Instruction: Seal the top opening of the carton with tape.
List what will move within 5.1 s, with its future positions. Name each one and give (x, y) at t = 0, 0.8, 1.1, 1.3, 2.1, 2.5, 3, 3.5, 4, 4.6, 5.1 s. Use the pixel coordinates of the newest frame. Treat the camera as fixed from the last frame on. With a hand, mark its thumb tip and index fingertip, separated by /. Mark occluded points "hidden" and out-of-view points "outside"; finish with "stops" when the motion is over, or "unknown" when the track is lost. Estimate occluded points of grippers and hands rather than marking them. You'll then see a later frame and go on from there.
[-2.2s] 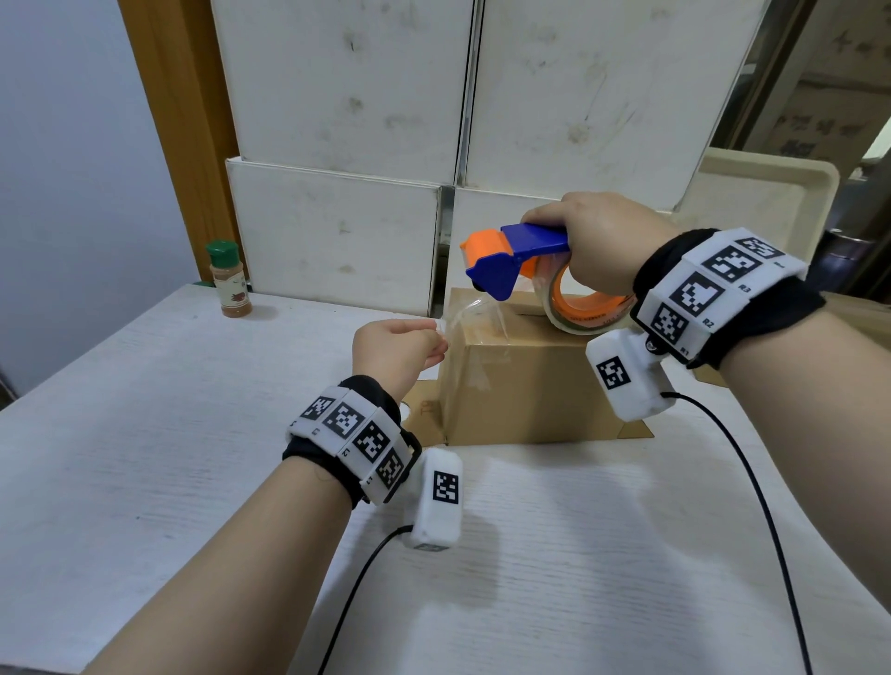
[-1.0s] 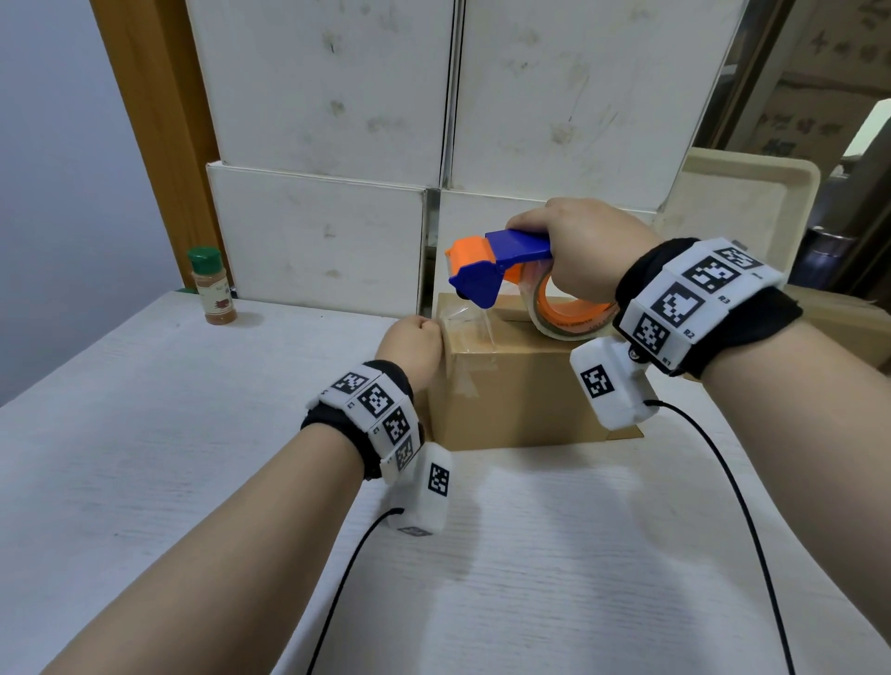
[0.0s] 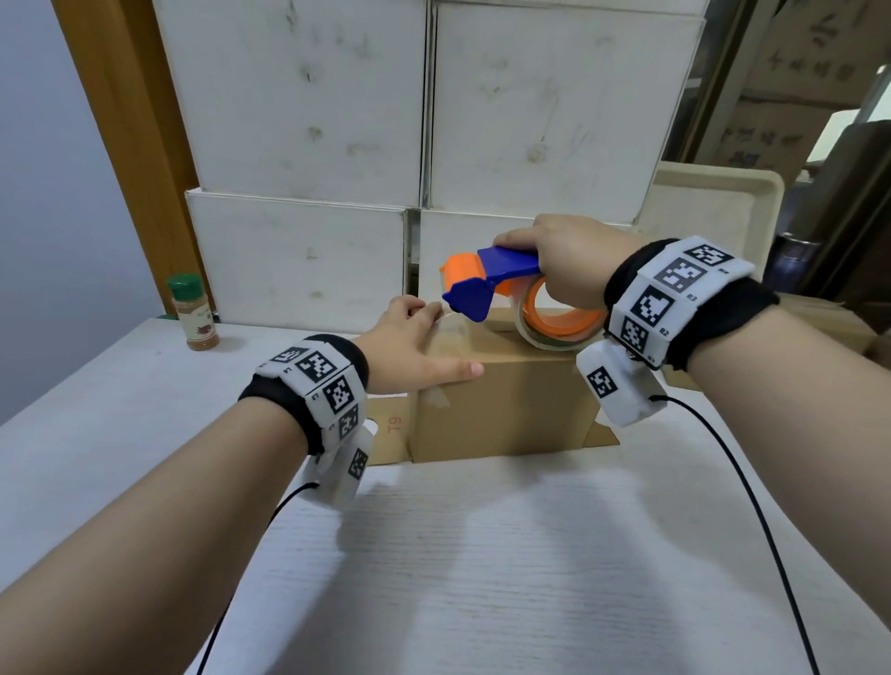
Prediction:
brown cardboard carton: (498, 392) (458, 382) (458, 383) (459, 384) (459, 383) (460, 383) (455, 384) (442, 386) (444, 386) (443, 385) (432, 384)
blue and orange tape dispenser: (523, 292) (540, 300) (538, 302) (538, 304) (529, 305) (529, 299) (535, 301) (566, 319) (568, 324) (561, 326) (563, 345)
left hand: (481, 364)/(444, 305) (423, 365)/(397, 296) (421, 370)/(401, 287) (417, 366)/(409, 289) (427, 311)/(424, 306) (425, 311)/(421, 302) (423, 312)/(423, 302) (420, 313)/(414, 301) (417, 316)/(414, 303) (474, 316)/(453, 293) (460, 318)/(442, 293)
right hand: (555, 258)/(491, 250) (554, 256)/(490, 248) (559, 257)/(497, 250) (561, 262)/(501, 257) (555, 266)/(508, 272) (556, 262)/(508, 262) (563, 260)/(510, 260) (598, 294)/(533, 267) (600, 308)/(541, 266) (589, 315)/(538, 273) (592, 344)/(551, 297)

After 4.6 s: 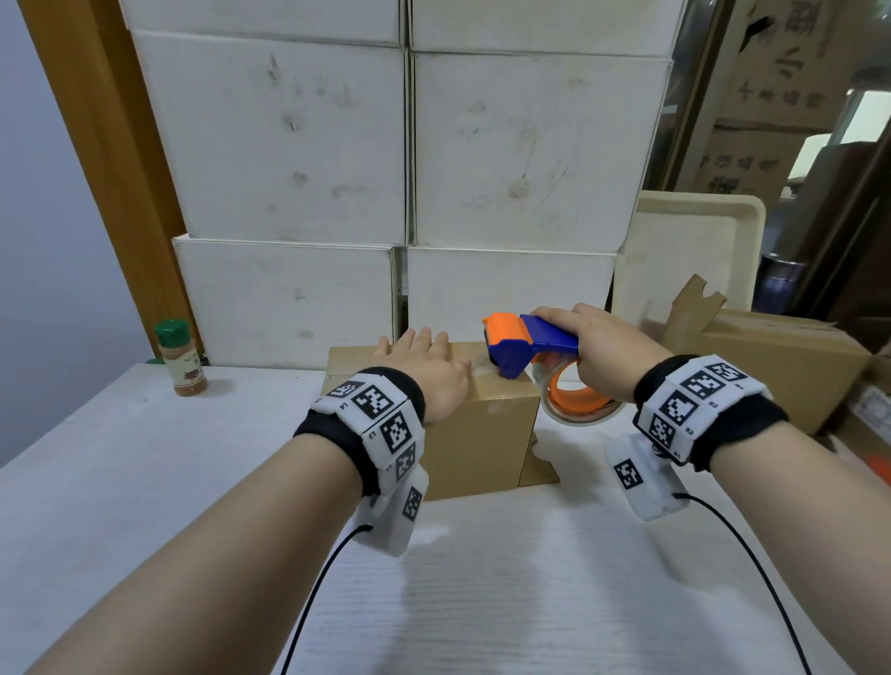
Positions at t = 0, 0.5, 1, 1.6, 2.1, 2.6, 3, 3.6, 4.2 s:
brown cardboard carton: (434, 425) (424, 424) (395, 424) (390, 418) (390, 419) (390, 419) (388, 419) (349, 405) (344, 411)
blue and orange tape dispenser: (551, 360) (555, 379) (580, 405) (532, 376) (525, 314) (524, 312) (515, 334) (542, 366) (498, 353)
left hand: (463, 354)/(441, 331) (448, 357)/(430, 331) (429, 356)/(411, 330) (421, 355)/(407, 332) (420, 353)/(403, 332) (418, 353)/(402, 332) (416, 354)/(402, 334) (462, 347)/(443, 329) (458, 353)/(443, 337)
right hand: (579, 349)/(526, 307) (585, 377)/(540, 331) (603, 399)/(557, 359) (534, 356)/(499, 335) (487, 318)/(483, 313) (482, 321)/(478, 313) (499, 339)/(497, 328) (551, 347)/(523, 327) (491, 332)/(484, 324)

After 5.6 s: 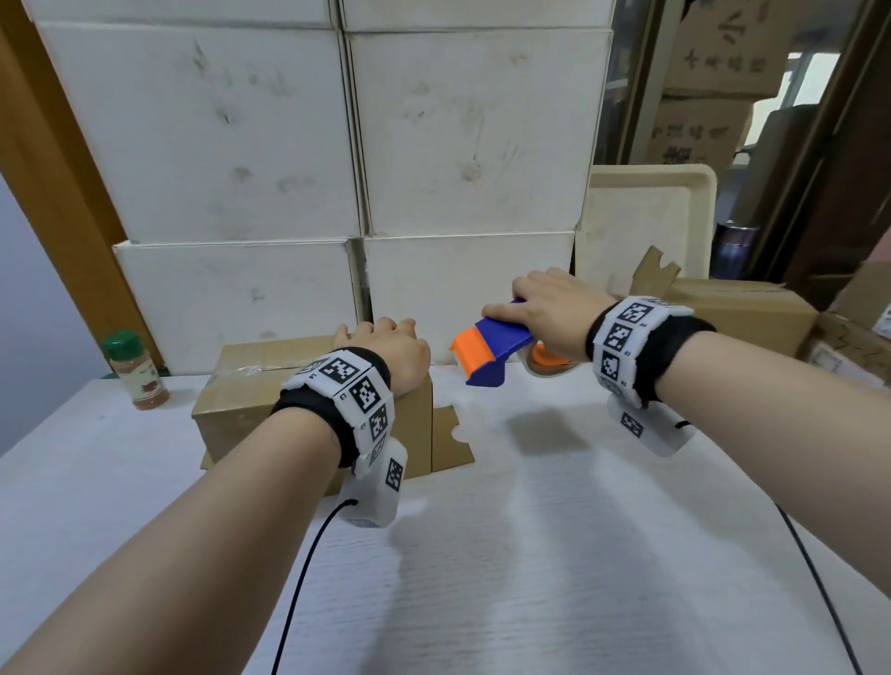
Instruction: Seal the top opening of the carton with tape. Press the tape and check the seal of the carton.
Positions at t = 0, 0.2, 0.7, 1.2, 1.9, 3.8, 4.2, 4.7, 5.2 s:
brown cardboard carton: (309, 413) (310, 414) (306, 409) (307, 412) (311, 412) (367, 403) (375, 402) (401, 409) (395, 411)
blue and orange tape dispenser: (507, 348) (466, 359) (483, 318) (445, 370) (535, 391) (582, 424) stops
left hand: (407, 341)/(405, 324) (411, 342)/(406, 324) (422, 353)/(406, 332) (416, 345)/(406, 328) (422, 339)/(405, 326) (473, 336)/(464, 330) (420, 293)/(417, 284) (381, 334)/(338, 353) (380, 347)/(344, 356)
right hand: (524, 316)/(482, 302) (480, 331)/(457, 324) (431, 326)/(429, 319) (467, 347)/(460, 345) (566, 394)/(572, 394) (483, 380)/(477, 364) (432, 310)/(436, 315) (395, 336)/(421, 335) (384, 335)/(435, 330)

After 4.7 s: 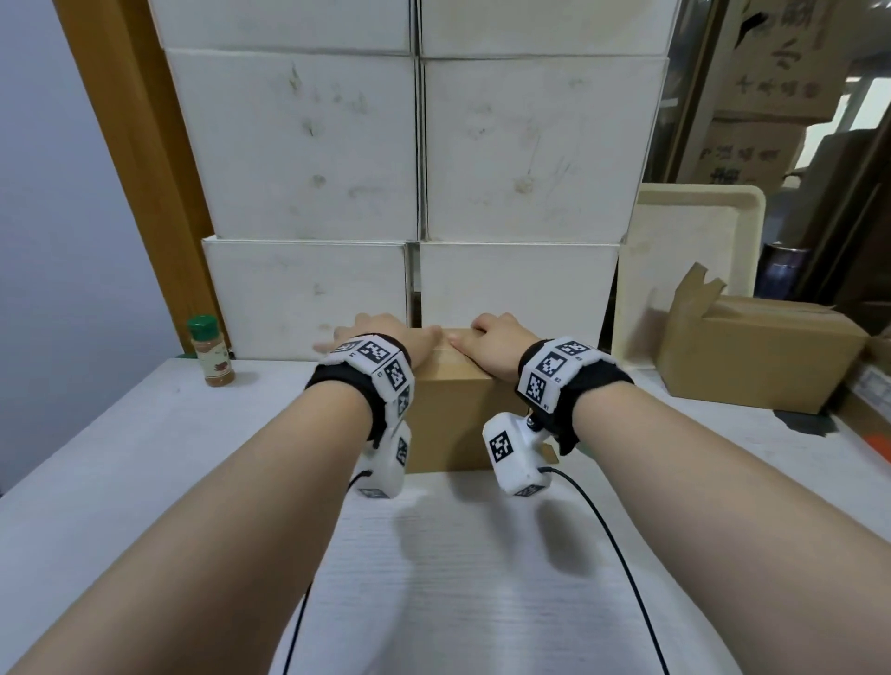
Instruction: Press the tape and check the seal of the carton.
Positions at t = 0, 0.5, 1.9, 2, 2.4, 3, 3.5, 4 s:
left hand: (436, 329)/(393, 345) (435, 341)/(399, 348) (397, 332)/(352, 324) (388, 331)/(355, 322) (392, 334)/(359, 348) (376, 319)/(358, 349) (392, 325)/(383, 360) (374, 334)/(382, 355)
right hand: (448, 332)/(470, 334) (440, 329)/(483, 330) (509, 337)/(510, 333) (497, 328)/(505, 337) (494, 334)/(500, 356) (476, 326)/(490, 353) (492, 325)/(485, 351) (501, 326)/(487, 351)

